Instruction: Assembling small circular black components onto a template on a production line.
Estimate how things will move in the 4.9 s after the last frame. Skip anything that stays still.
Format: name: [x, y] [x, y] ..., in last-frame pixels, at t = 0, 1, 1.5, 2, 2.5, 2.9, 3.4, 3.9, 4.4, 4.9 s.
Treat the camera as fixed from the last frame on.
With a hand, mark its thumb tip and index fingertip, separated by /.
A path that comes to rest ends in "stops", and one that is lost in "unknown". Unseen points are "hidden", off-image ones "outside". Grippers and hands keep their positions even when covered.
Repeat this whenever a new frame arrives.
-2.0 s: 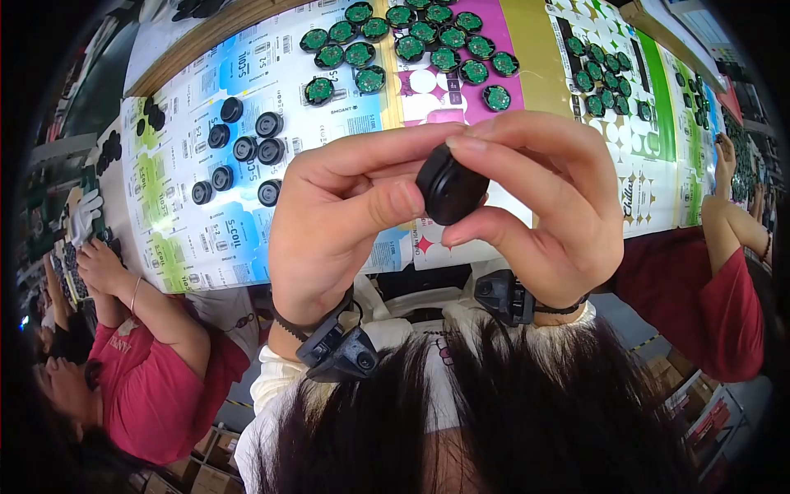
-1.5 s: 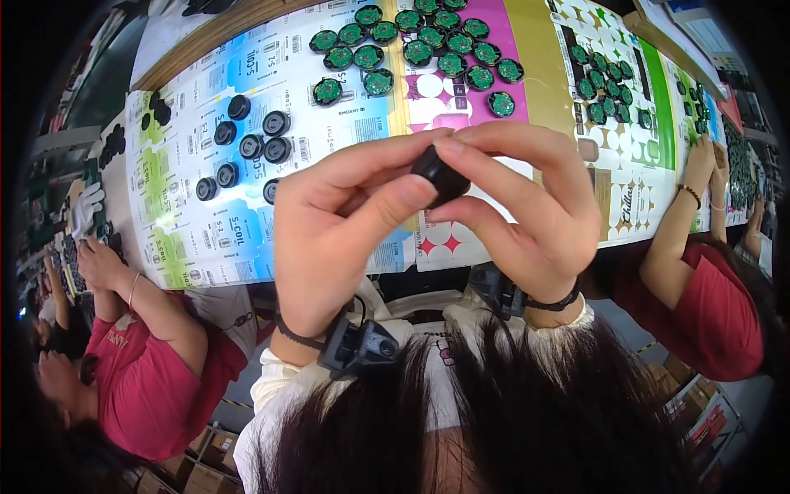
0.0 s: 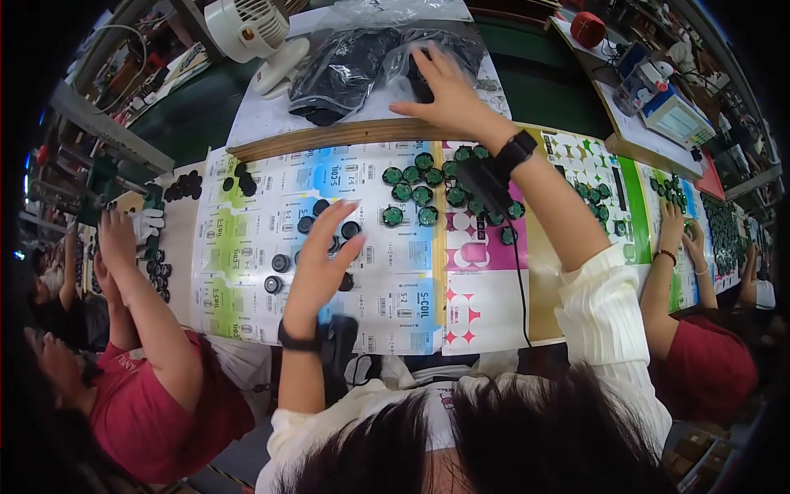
clear plastic bag of black covers: [434, 68] [420, 82] [360, 316] [367, 313] [356, 327] [346, 337] [337, 341] [337, 337] [322, 348] [308, 345]
left hand: [357, 240]/[352, 208] [317, 152]/[404, 134] [296, 330]/[302, 303] [301, 336]/[300, 312] [277, 357]/[281, 328] [261, 363]/[263, 334] [258, 370]/[256, 343] [263, 366]/[255, 343] [249, 379]/[240, 358] [254, 376]/[255, 351]
right hand: [402, 106]/[423, 52] [457, 35]/[413, 47] [454, 349]/[434, 339] [450, 331]/[435, 323] [442, 324]/[430, 315] [430, 333]/[420, 326] [415, 329]/[406, 325] [417, 321]/[412, 318] [363, 336]/[363, 326] [253, 380]/[267, 360]

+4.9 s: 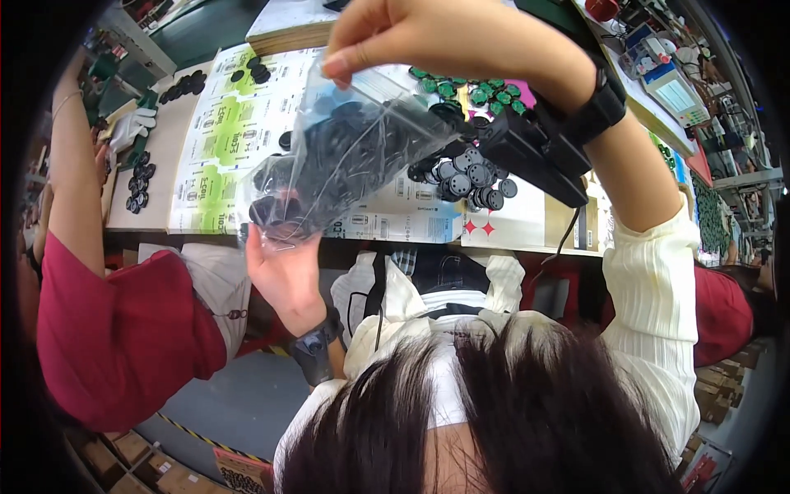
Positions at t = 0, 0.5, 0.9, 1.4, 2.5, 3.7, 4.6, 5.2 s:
clear plastic bag of black covers: [346, 154] [431, 2] outside hidden [537, 22] hidden hidden hidden
round black housing with green circuit board: hidden hidden hidden hidden hidden [527, 61] [550, 69] [549, 72]
black round cover: hidden hidden hidden hidden [499, 86] [568, 99] [547, 89] [547, 89]
left hand: [248, 225]/[256, 195] [365, 66]/[440, 72] outside [470, 59]/[465, 58] [474, 56]/[475, 47] [519, 66]/[527, 59] [545, 70]/[543, 74] [545, 71]/[540, 76]

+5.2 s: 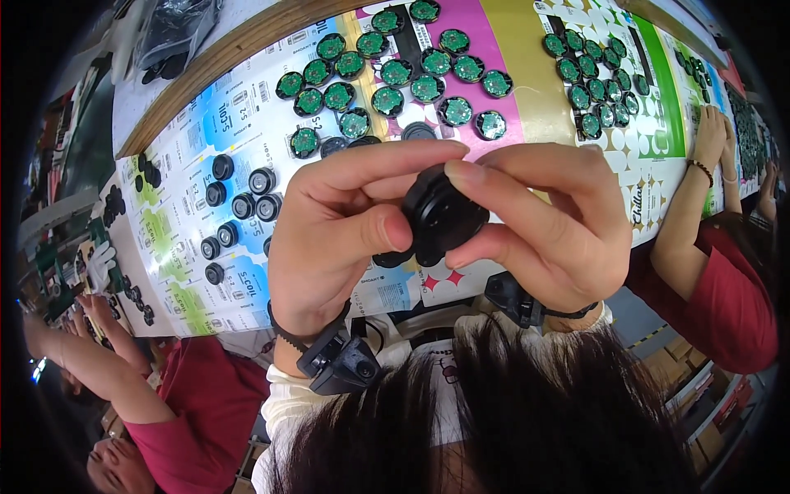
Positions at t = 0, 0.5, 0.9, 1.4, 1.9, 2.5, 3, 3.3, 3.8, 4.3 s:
round black housing with green circuit board: [431, 207] [437, 200] [413, 227] [293, 216] [258, 239] [258, 239] [258, 239] [258, 239] [258, 239] hidden
black round cover: [452, 215] [454, 207] [417, 232] hidden hidden hidden hidden hidden hidden hidden
round black housing with green circuit board: [338, 96] [338, 96] [338, 96] [338, 96] [338, 96] [304, 100] [341, 129] [348, 132] [386, 128] [394, 150]
black round cover: hidden hidden hidden hidden hidden [378, 168] [415, 143] [407, 145] [417, 138] [412, 157]
left hand: [405, 233]/[440, 131] [433, 231]/[444, 138] [403, 225]/[416, 201] [296, 242]/[318, 204] [249, 182]/[250, 147] [329, 105]/[335, 78] [335, 110]/[369, 106] [357, 117]/[387, 102] [368, 138]/[387, 96] [366, 159]/[396, 108]
right hand: [457, 252]/[461, 171] [458, 245]/[465, 170] [429, 236]/[415, 188] [400, 175]/[378, 147] [349, 170]/[328, 158] [389, 166]/[380, 152] [440, 151]/[412, 106] [436, 156]/[403, 108] [431, 170]/[416, 109] [422, 199]/[409, 116]

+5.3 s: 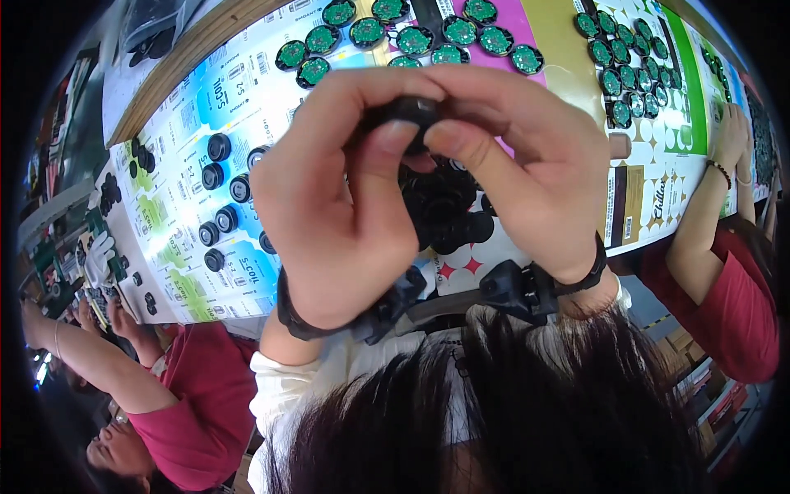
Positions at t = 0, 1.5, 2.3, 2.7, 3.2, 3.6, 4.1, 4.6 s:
round black housing with green circuit board: [405, 65] [430, 79] [461, 77] [475, 56] [473, 55] [475, 110] [439, 91] [444, 111]
black round cover: hidden [542, 115] [602, 132] [641, 148] [702, 183] [620, 101] [513, 85] [507, 111]
left hand: [395, 114]/[417, 75] [431, 78]/[440, 56] [488, 97]/outside [531, 59]/outside [563, 78]/outside [492, 105]/outside [468, 93]/[446, 7] [407, 96]/[428, 32]
right hand: [435, 144]/[418, 78] [531, 112]/[521, 88] [531, 89]/[568, 48] [585, 75]/[648, 32] [616, 69]/[693, 32] [604, 112]/[611, 28] [531, 122]/[535, 26] [510, 160]/[524, 54]

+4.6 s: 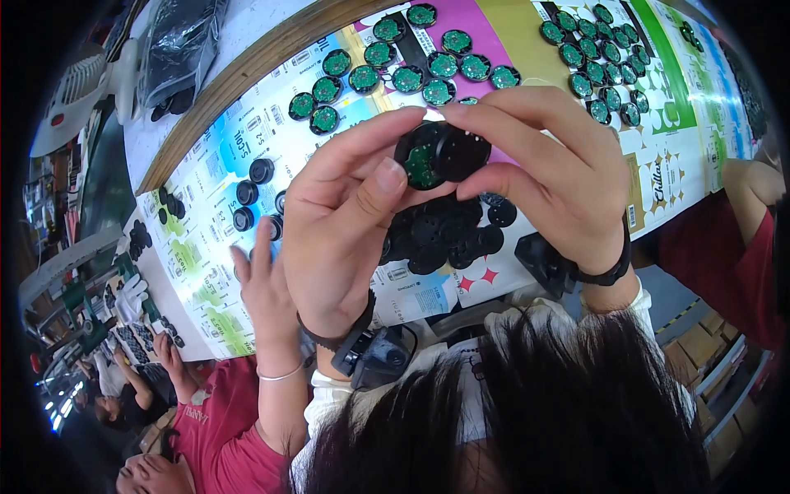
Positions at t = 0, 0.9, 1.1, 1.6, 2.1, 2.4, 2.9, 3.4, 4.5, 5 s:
round black housing with green circuit board: [426, 156] [416, 161] [412, 157] [417, 166] [402, 176] [418, 205] [261, 197] hidden hidden hidden
black round cover: [462, 152] [434, 167] [427, 160] [417, 172] [403, 182] [417, 212] hidden hidden hidden hidden
black round cover: hidden hidden hidden hidden hidden hidden hidden [438, 146] [461, 145] [466, 147]
left hand: [391, 158]/[400, 105] [394, 183]/[399, 109] [407, 183]/[400, 118] [401, 171]/[410, 137] [390, 184]/[392, 154] [399, 214]/[396, 183] [262, 210]/[261, 176] [313, 188]/[306, 156] [285, 113]/[275, 102] [298, 116]/[295, 93]
right hand: [477, 184]/[460, 113] [449, 215]/[429, 124] [448, 200]/[429, 129] [425, 174]/[409, 118] [418, 183]/[390, 129] [421, 227]/[382, 161] [476, 140]/[456, 98] [446, 157]/[436, 135] [472, 136]/[450, 124] [480, 147]/[466, 138]

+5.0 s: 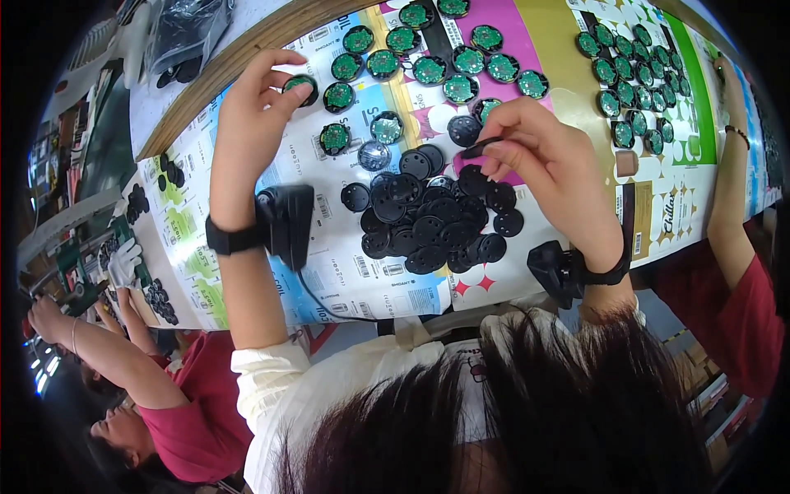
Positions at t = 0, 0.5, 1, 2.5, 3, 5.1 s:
round black housing with green circuit board: [300, 90] [438, 140] [439, 163] [409, 150] [280, 188] [266, 184]
black round cover: [481, 148] [470, 139] [473, 158] [408, 157] hidden hidden
round black housing with green circuit board: [347, 67] [347, 67] [347, 67] [347, 67] [347, 67] [423, 142]
left hand: [307, 94]/[306, 70] [435, 155]/[443, 107] [393, 158]/[429, 98] [404, 152]/[416, 114] [259, 159]/[260, 137] [382, 149]/[410, 87]
right hand: [496, 150]/[482, 138] [496, 162]/[480, 113] [474, 193]/[474, 112] [429, 184]/[414, 109] [420, 159]/[414, 136] [442, 208]/[441, 111]

